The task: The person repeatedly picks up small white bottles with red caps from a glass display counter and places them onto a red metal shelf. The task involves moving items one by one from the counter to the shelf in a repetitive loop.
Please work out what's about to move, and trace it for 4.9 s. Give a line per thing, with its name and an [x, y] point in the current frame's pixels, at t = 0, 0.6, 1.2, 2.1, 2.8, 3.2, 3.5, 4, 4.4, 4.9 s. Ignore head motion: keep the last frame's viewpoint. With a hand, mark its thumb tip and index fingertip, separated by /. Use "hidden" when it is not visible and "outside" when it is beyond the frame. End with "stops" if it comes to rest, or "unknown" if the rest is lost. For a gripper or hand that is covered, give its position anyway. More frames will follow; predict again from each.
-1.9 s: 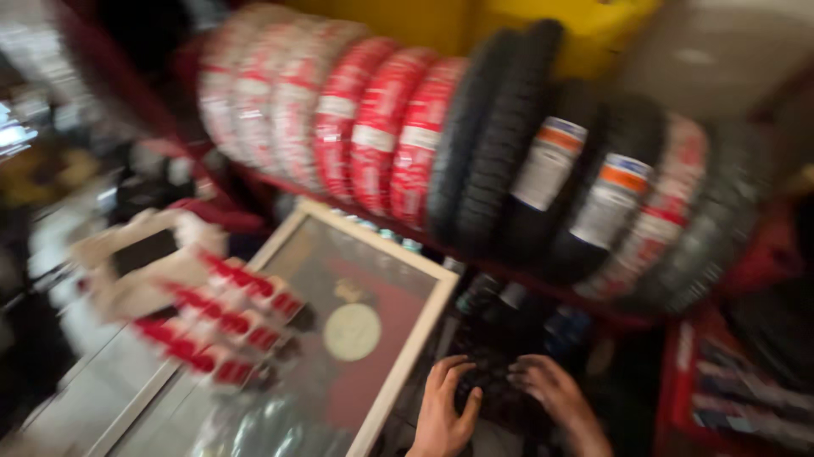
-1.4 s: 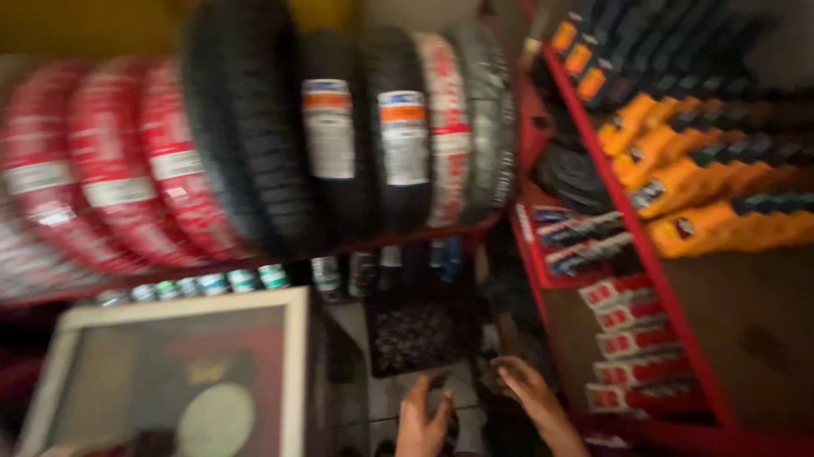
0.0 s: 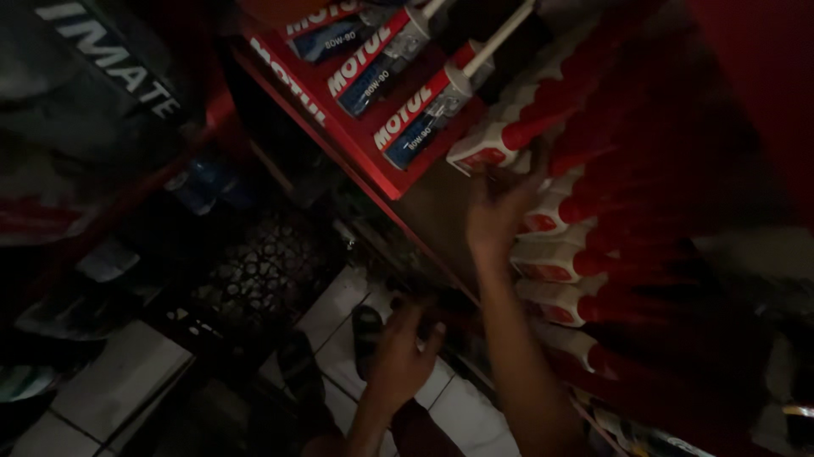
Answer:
small white bottle with red cap: [539, 185] [464, 188] outside hidden hidden hidden hidden hidden hidden hidden
left hand: [441, 324]/[432, 299] [389, 332]/[378, 310] [367, 417]/[351, 382] outside unknown
right hand: [482, 172]/[538, 144] [459, 201]/[491, 172] [380, 396]/[364, 349] outside outside outside outside outside outside outside

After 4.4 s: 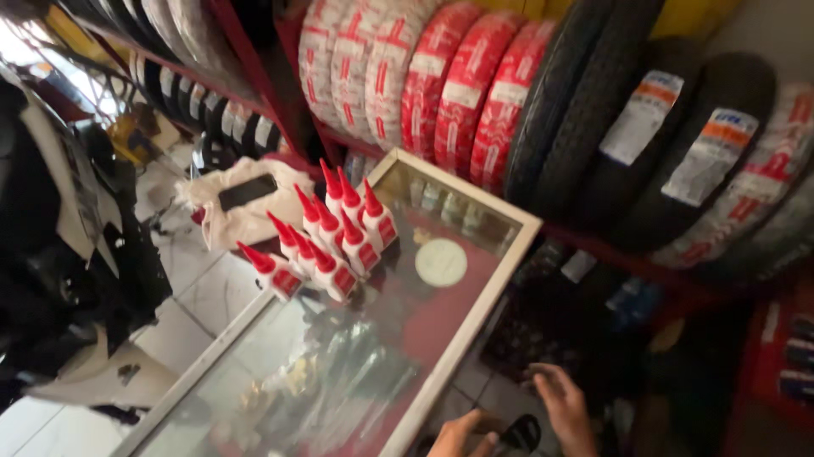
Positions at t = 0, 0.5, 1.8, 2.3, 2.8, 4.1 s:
left hand: [492, 434]/[493, 419] [572, 408]/[571, 391] [728, 439]/[730, 440] outside outside outside/[729, 456]
right hand: [538, 372]/[532, 364] [627, 390]/[617, 383] outside outside outside outside

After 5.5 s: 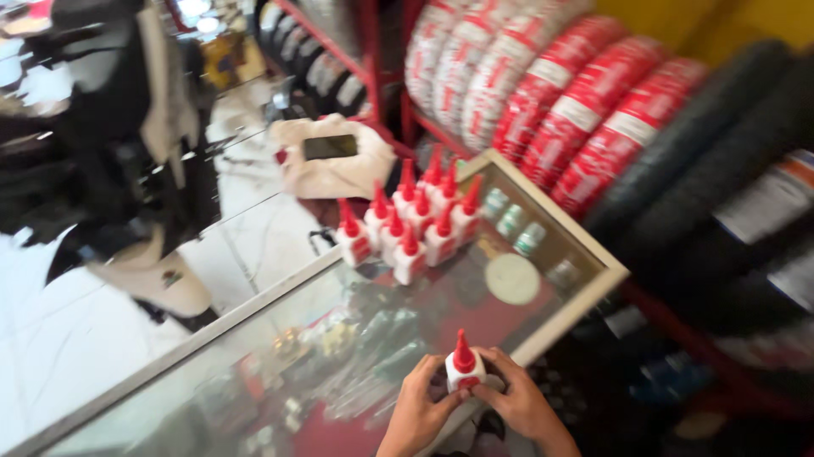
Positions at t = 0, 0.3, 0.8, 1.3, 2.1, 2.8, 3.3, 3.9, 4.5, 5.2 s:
small white bottle with red cap: [464, 366] [427, 345] [372, 279] [374, 255] [385, 255] stops
left hand: [469, 393]/[457, 362] [421, 367]/[406, 339] [371, 299]/[353, 276] [372, 275]/[352, 254] [435, 392]/[415, 361] [539, 440]/[540, 424] outside outside outside outside
right hand: [474, 387]/[472, 350] [443, 357]/[432, 328] [446, 351]/[435, 334] [448, 350]/[437, 335] [453, 342]/[445, 328] [607, 434]/[596, 419] outside outside outside outside

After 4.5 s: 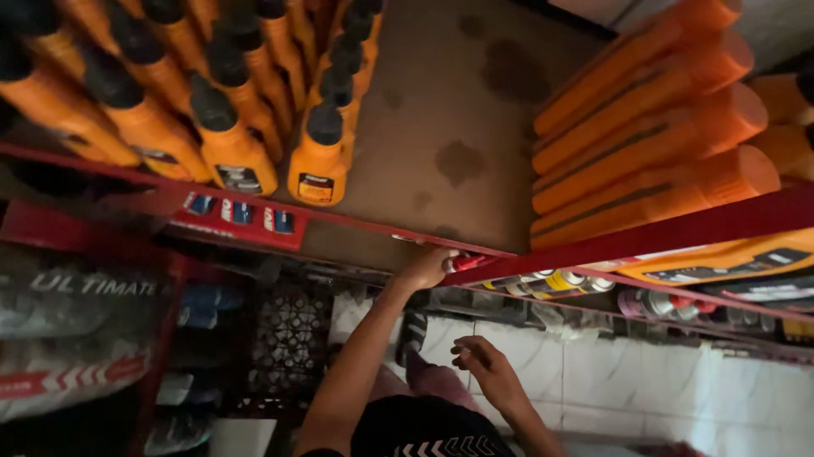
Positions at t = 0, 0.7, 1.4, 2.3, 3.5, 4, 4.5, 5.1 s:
small white bottle with red cap: [455, 263] [443, 260] [382, 288] [336, 390] outside outside outside outside
left hand: [448, 263]/[459, 259] [447, 263]/[455, 251] [363, 280]/[362, 261] [324, 439]/[298, 424] outside outside outside outside
right hand: [463, 353]/[456, 345] [449, 349]/[441, 338] [424, 347]/[429, 323] [335, 381]/[318, 369] outside outside outside outside

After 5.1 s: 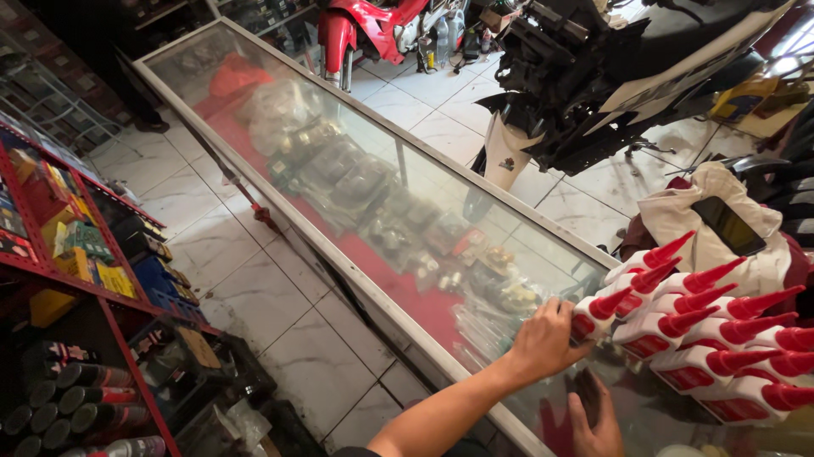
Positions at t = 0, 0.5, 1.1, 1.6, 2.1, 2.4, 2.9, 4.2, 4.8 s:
small white bottle with red cap: [594, 316] [608, 314] [613, 311] stops
left hand: [593, 346]/[570, 311] [608, 345]/[588, 312] [587, 339]/[579, 311] [541, 372]/[530, 334] [533, 379]/[524, 341] [528, 383]/[525, 347] [512, 366]/[526, 357] outside outside
right hand: [574, 396]/[588, 371] [571, 408]/[583, 385] [566, 390]/[582, 368] [562, 395]/[580, 370] [553, 391]/[576, 368] [559, 381]/[585, 364] [564, 360]/[588, 353] outside outside

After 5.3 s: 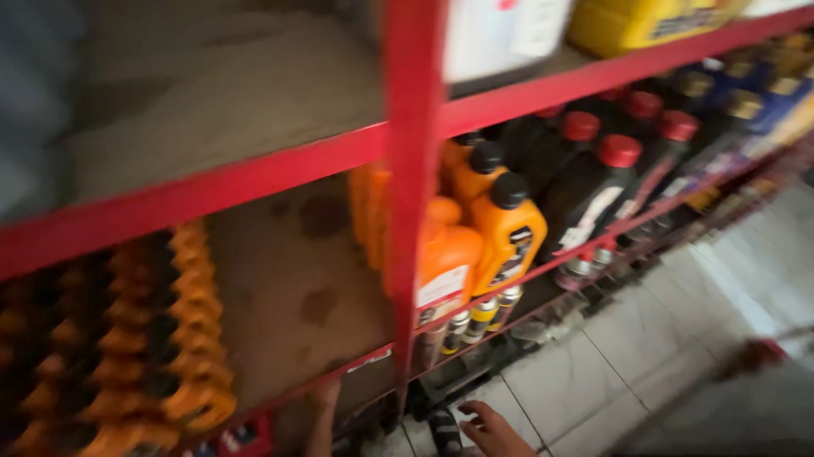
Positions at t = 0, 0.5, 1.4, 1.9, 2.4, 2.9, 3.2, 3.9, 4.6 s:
small white bottle with red cap: hidden [327, 383] outside outside outside outside outside outside hidden
left hand: [344, 352]/[331, 351] [325, 379]/[309, 380] outside outside outside outside outside outside outside
right hand: [459, 424]/[459, 405] [438, 438]/[433, 417] outside outside outside outside outside outside outside

